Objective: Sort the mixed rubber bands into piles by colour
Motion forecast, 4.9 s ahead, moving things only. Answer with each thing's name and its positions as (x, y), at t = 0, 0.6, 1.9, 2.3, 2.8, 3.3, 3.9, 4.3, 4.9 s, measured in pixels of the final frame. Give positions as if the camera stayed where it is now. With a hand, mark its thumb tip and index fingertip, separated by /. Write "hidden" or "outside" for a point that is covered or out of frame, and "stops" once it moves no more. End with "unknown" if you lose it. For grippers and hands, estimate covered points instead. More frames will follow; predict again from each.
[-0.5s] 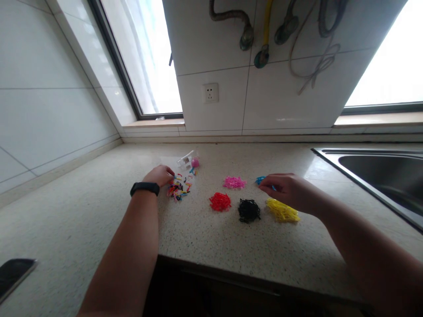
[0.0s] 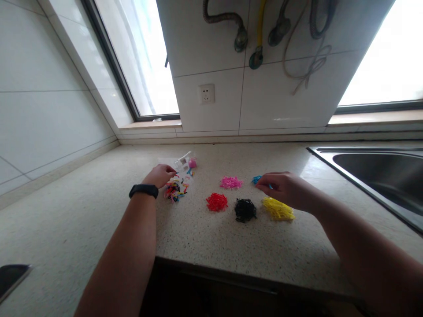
blue rubber band: hidden (213, 169) (256, 192) (265, 182) hidden hidden hidden hidden hidden
left hand: (177, 174)/(177, 175) (211, 171)/(210, 171) (255, 192)/(255, 191) (264, 182)/(265, 181) (223, 167)/(224, 168) (169, 153)/(172, 160) (172, 153)/(175, 160) stops
right hand: (259, 187)/(260, 191) (262, 185)/(264, 189) (271, 174)/(270, 176) (275, 173)/(273, 175) (273, 173)/(272, 176) (270, 176)/(268, 179) (219, 178)/(216, 178) (190, 178)/(193, 176) (191, 177)/(192, 176)

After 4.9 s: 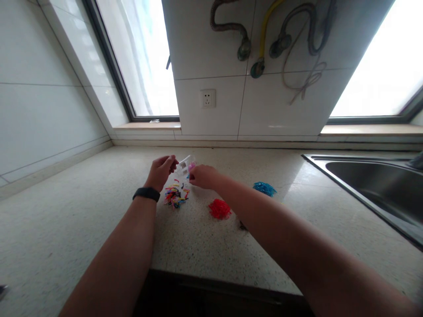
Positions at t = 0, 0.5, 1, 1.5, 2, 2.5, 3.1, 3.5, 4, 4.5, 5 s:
pale pink rubber band: hidden (235, 165) (250, 176) (250, 179) (248, 179) (243, 189) hidden hidden hidden hidden hidden
left hand: (175, 157)/(178, 164) (181, 161)/(183, 168) (185, 164)/(185, 172) (186, 165)/(185, 173) (187, 166)/(185, 173) (189, 168)/(187, 175) (192, 171)/(189, 178) (189, 173)/(186, 176) (188, 177)/(186, 178) (193, 172)/(191, 174) (216, 168)/(214, 170)
right hand: (192, 182)/(193, 181) (239, 169)/(238, 170) (254, 179)/(253, 181) (253, 181)/(255, 181) (255, 185)/(256, 186) (248, 190)/(245, 190) (247, 190)/(245, 192) (252, 190)/(250, 191) (252, 190)/(250, 191) (252, 189)/(251, 191) (252, 181)/(250, 182)

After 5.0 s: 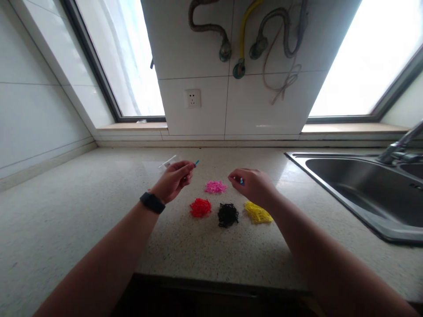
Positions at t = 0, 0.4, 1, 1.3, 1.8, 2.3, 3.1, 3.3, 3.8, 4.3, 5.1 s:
blue rubber band: (196, 163) (204, 165) (220, 189) (223, 188) hidden hidden hidden hidden hidden hidden hidden
blue rubber band: hidden hidden hidden hidden hidden hidden hidden (187, 167) (216, 174) (220, 183) hidden
left hand: (193, 167)/(193, 169) (200, 170)/(199, 174) (216, 193)/(216, 193) (216, 192)/(215, 192) (193, 178)/(193, 180) (174, 173)/(174, 173) (178, 170)/(177, 174) (186, 168)/(186, 172) (212, 178)/(212, 176) (219, 187)/(219, 184) (242, 184)/(241, 183)
right hand: (232, 179)/(230, 180) (233, 175)/(230, 175) (223, 188)/(225, 193) (225, 187)/(228, 191) (248, 180)/(250, 183) (246, 178)/(255, 184) (246, 177)/(248, 180) (245, 178)/(247, 180) (245, 179)/(247, 181) (245, 178)/(247, 180) (251, 175)/(251, 178)

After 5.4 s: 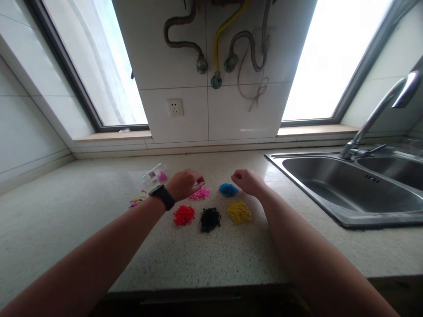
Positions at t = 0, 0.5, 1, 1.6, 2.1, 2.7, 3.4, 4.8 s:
left hand: (204, 184)/(202, 185) (128, 180)/(132, 183) (134, 184)/(137, 187) (135, 183)/(139, 187) (136, 183)/(139, 187) (138, 184)/(141, 188) (138, 186)/(141, 190) (143, 190)/(144, 191)
right hand: (233, 177)/(234, 180) (232, 178)/(233, 181) (213, 180)/(212, 182) (152, 193)/(149, 195) (153, 189)/(152, 190) (202, 186)/(203, 184) (207, 183)/(210, 182) (211, 199)/(210, 201)

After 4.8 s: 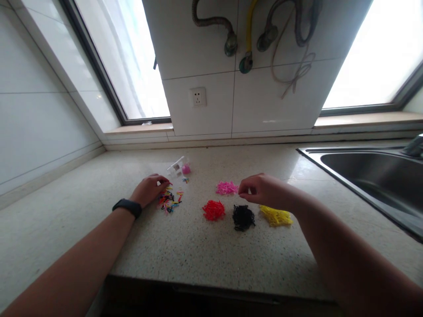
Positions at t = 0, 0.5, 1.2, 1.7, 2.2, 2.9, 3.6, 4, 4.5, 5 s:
red rubber band: hidden (181, 176) (228, 205) (223, 197) (217, 192) hidden hidden hidden hidden hidden
left hand: (170, 183)/(169, 183) (182, 177)/(180, 179) (228, 208)/(222, 217) (223, 200)/(218, 208) (218, 193)/(215, 201) (212, 200)/(213, 202) (203, 190)/(205, 197) (187, 177)/(189, 182) (162, 162)/(166, 168) (163, 162)/(166, 167)
right hand: (243, 197)/(242, 199) (252, 181)/(250, 182) (251, 180)/(249, 182) (249, 180)/(248, 182) (253, 171)/(252, 177) (252, 170)/(251, 177) (251, 170)/(250, 177) (252, 170)/(251, 177) (236, 181)/(232, 183) (192, 183)/(190, 180)

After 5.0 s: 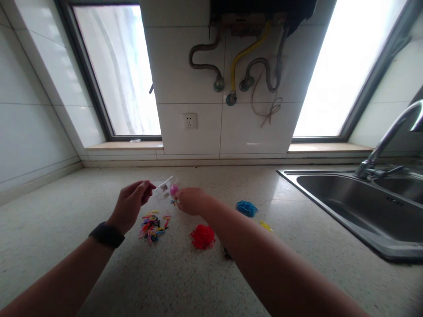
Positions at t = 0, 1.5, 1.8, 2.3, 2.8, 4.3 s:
yellow rubber band: (177, 202) (180, 202) (174, 211) (169, 207) (209, 185) (250, 184)
left hand: (151, 183)/(153, 188) (156, 187)/(160, 194) (154, 186)/(158, 193) (151, 188)/(155, 195) (151, 192)/(154, 198) (146, 197)/(149, 200)
right hand: (180, 205)/(177, 201) (185, 206)/(182, 205) (178, 212)/(175, 210) (170, 209)/(171, 208) (211, 189)/(214, 189) (249, 192)/(247, 192)

